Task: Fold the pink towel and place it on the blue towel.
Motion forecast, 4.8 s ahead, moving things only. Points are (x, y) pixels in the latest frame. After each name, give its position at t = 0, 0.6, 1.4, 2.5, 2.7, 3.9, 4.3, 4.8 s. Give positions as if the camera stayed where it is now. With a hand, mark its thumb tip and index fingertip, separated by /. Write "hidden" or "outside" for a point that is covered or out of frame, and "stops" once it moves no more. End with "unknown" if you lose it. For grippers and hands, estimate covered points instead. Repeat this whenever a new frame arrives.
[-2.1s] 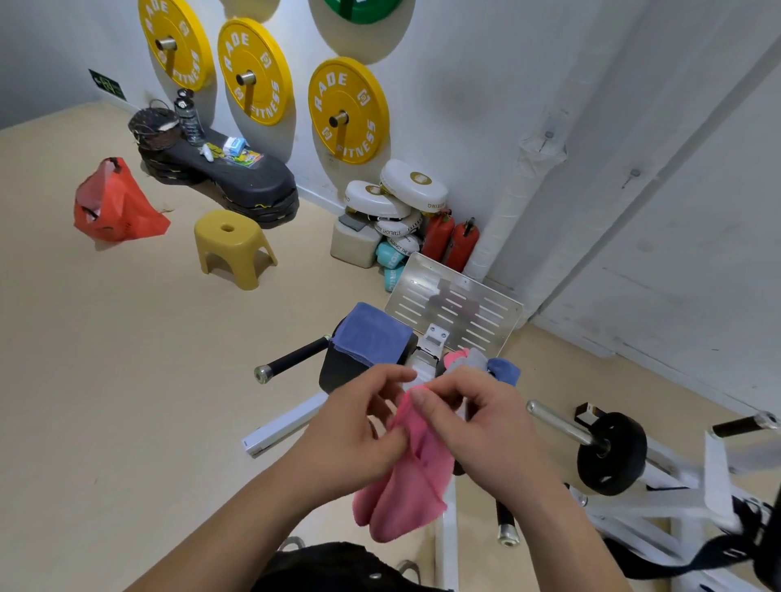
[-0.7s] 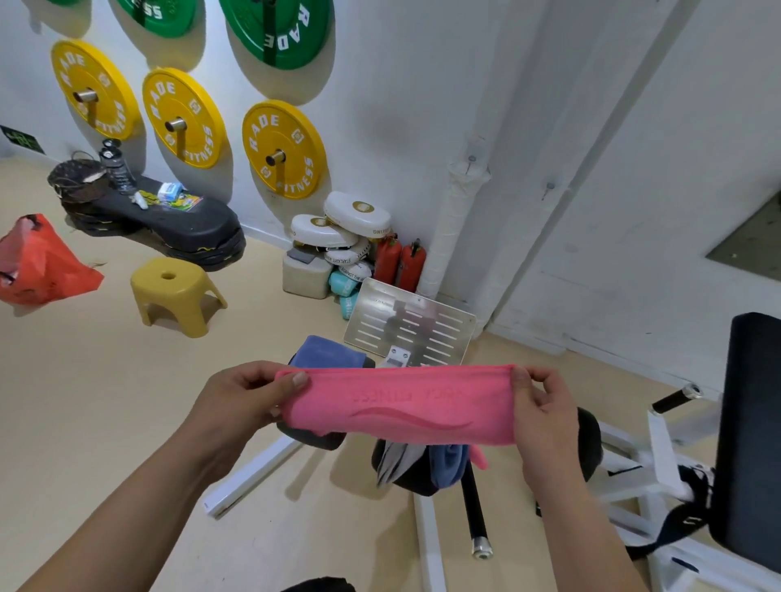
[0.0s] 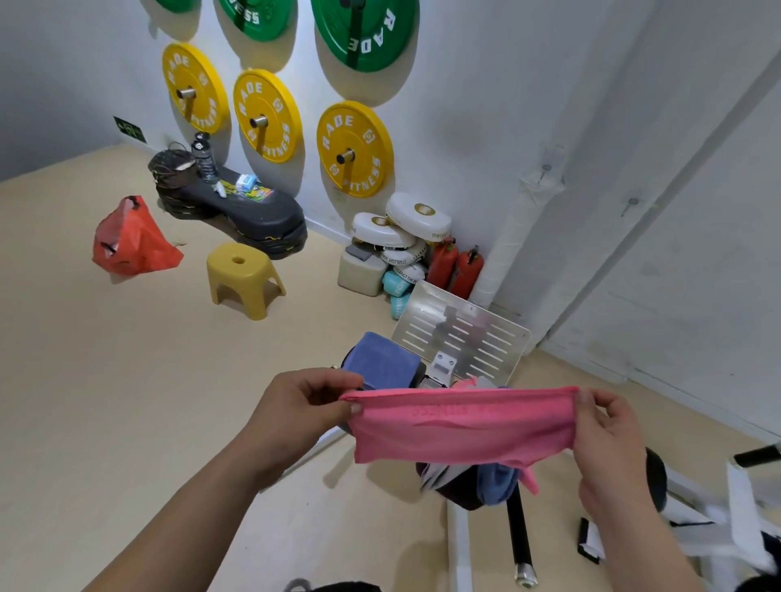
pink towel: (461, 425) (432, 425) (427, 459) (442, 465) (462, 450) (421, 472) (355, 448) (385, 399)
left hand: (352, 411)/(362, 389) (333, 375)/(336, 373) (430, 408)/(456, 397) (415, 481)/(418, 467) (382, 484)/(383, 483) (352, 402)/(345, 426) (362, 401)/(358, 402) (383, 361)/(400, 362)
right hand: (581, 390)/(576, 390) (552, 379)/(545, 385) (437, 410)/(431, 410) (481, 392)/(486, 407) (539, 390)/(540, 405) (511, 426)/(508, 444) (364, 404)/(368, 412) (393, 378)/(395, 382)

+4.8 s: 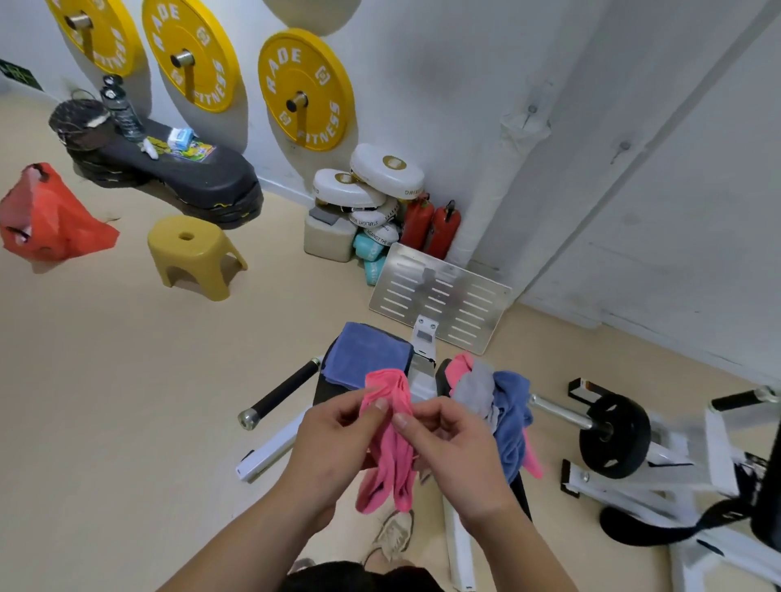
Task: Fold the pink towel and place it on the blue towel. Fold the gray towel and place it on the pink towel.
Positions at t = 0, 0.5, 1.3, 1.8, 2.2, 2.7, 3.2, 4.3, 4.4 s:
pink towel: (389, 446) (451, 366) (373, 334) (375, 348) (374, 347) (367, 352) stops
gray towel: (473, 389) (473, 389) (473, 389) (473, 389) (473, 389) (491, 361) (515, 380) (535, 348) (573, 328)
left hand: (382, 399)/(403, 400) (426, 334)/(443, 333) (353, 321)/(361, 313) (349, 363)/(370, 339) (359, 355)/(376, 328) (463, 385)/(467, 389) (503, 408)/(509, 410) (478, 310)/(480, 317) (507, 290)/(508, 292)
right hand: (397, 419)/(399, 422) (458, 352)/(463, 346) (396, 346)/(394, 327) (388, 353)/(408, 332) (377, 363)/(396, 337) (499, 402)/(500, 389) (538, 433)/(535, 415) (501, 417)/(496, 397) (507, 413)/(499, 395)

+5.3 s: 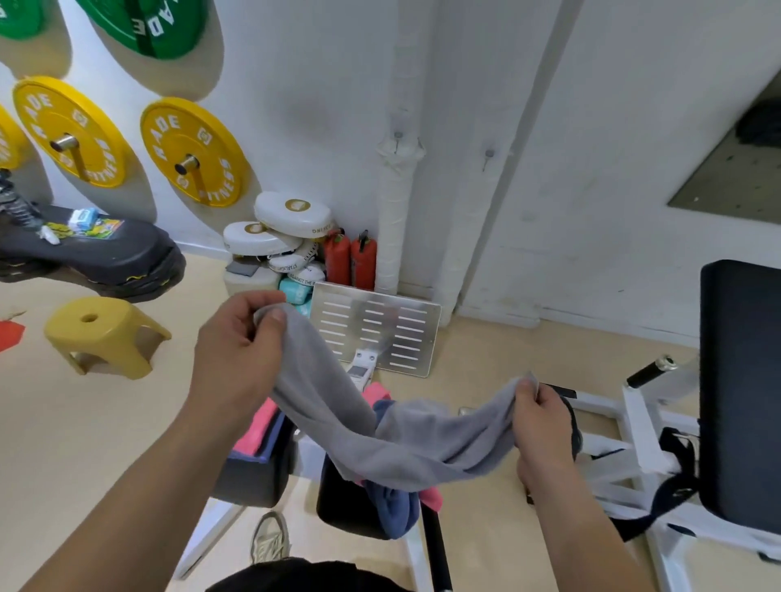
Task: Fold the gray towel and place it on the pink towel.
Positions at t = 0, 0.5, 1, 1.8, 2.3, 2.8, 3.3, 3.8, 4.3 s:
gray towel: (397, 446) (433, 425) (426, 434) (449, 354) (444, 469) (421, 493) (413, 498) (422, 490) (453, 440)
left hand: (271, 311)/(281, 294) (354, 359)/(347, 350) (384, 355)/(400, 342) (309, 270)/(304, 278) (444, 372)/(437, 406) (425, 402)/(442, 396) (439, 431)/(455, 394) (430, 416)/(451, 406) (393, 429)/(401, 434)
right hand: (530, 380)/(516, 398) (548, 379)/(533, 387) (521, 399)/(509, 377) (661, 374)/(655, 387) (469, 378)/(456, 393) (439, 395)/(426, 396) (432, 400)/(427, 397) (436, 403)/(433, 401) (501, 370)/(508, 384)

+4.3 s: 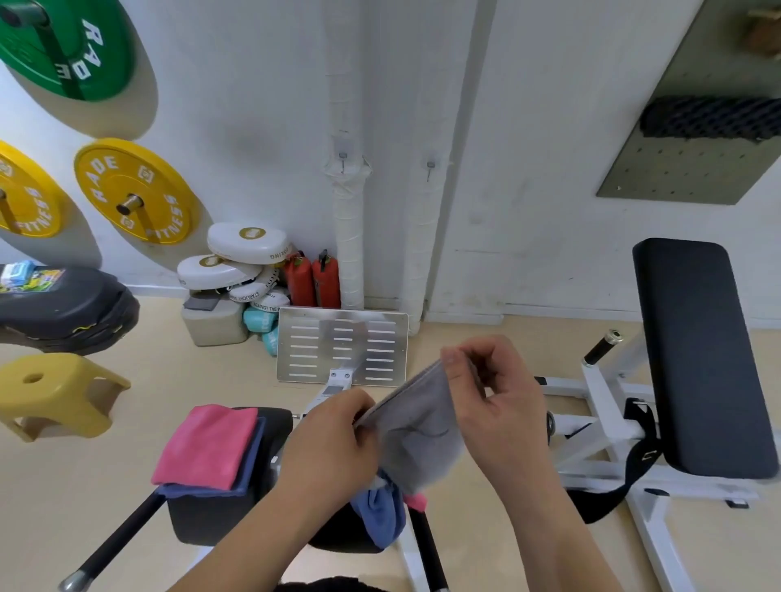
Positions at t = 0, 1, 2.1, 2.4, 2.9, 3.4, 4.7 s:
gray towel: (417, 430) (435, 463) (460, 461) (449, 444) (476, 416) (455, 378) outside
left hand: (361, 430)/(369, 433) (396, 447)/(393, 454) (397, 452)/(397, 459) (364, 428)/(375, 424) (367, 399)/(376, 389) (334, 321)/(341, 328) outside
right hand: (447, 355)/(453, 365) (441, 381)/(444, 387) (496, 386)/(499, 392) (544, 389)/(540, 396) (604, 341)/(600, 351) (590, 319)/(587, 326) outside

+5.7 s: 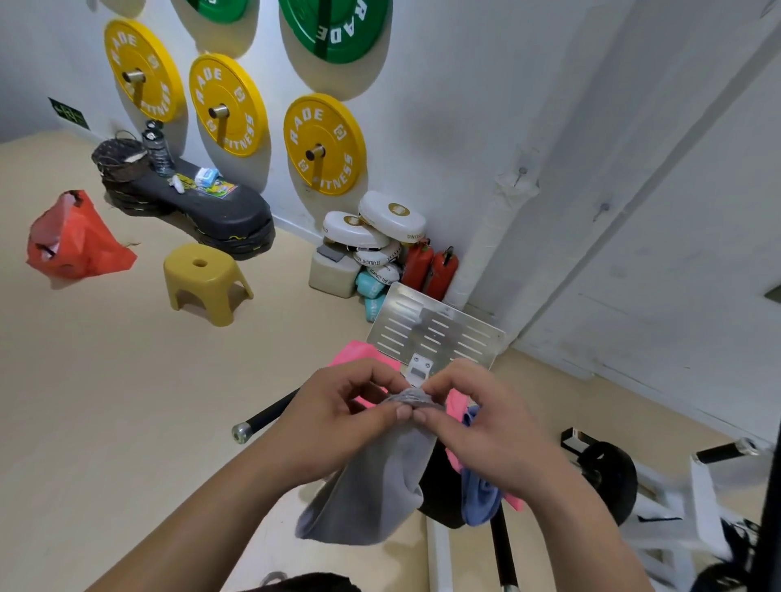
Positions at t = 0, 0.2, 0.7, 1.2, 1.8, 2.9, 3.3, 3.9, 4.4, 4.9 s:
gray towel: (376, 478) (405, 461) (455, 423) (453, 448) (445, 448) (426, 478) (426, 481) (516, 485) (510, 445) (376, 375)
left hand: (404, 408)/(409, 398) (409, 450)/(417, 427) (369, 429)/(377, 433) (376, 460)/(370, 447) (348, 423)/(344, 417) (428, 426)/(435, 437) (424, 430)/(446, 430) (514, 434)/(538, 449) (503, 421)/(497, 419) (364, 350)/(369, 349)
right hand: (417, 411)/(419, 399) (437, 401)/(447, 402) (544, 370)/(546, 381) (539, 388)/(544, 400) (536, 398)/(537, 420) (446, 422)/(452, 438) (437, 438)/(445, 448) (533, 459)/(537, 465) (561, 409)/(542, 410) (400, 382)/(406, 360)

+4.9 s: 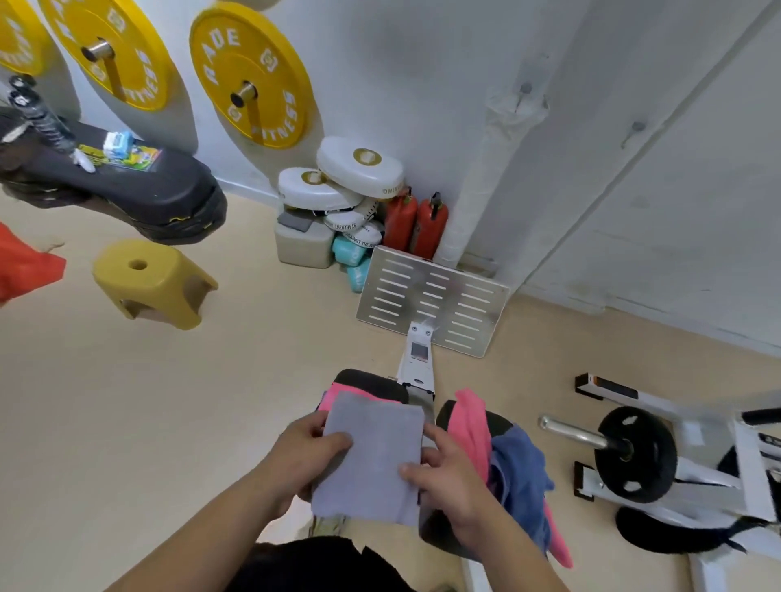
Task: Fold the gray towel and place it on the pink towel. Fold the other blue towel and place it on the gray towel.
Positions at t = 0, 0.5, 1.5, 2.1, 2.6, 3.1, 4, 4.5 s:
gray towel: (371, 459) (353, 433) (343, 432) stops
blue towel: (521, 478) (521, 478) (521, 478) (533, 507) outside outside outside outside
left hand: (347, 439)/(354, 432) (321, 424)/(313, 398) (431, 477)/(445, 465) (509, 490)/(508, 507) (718, 555)/(724, 574) outside outside outside
right hand: (405, 473)/(408, 427) (376, 439)/(399, 409) (454, 491)/(446, 477) outside/(598, 588) (704, 589)/(737, 518) outside outside outside

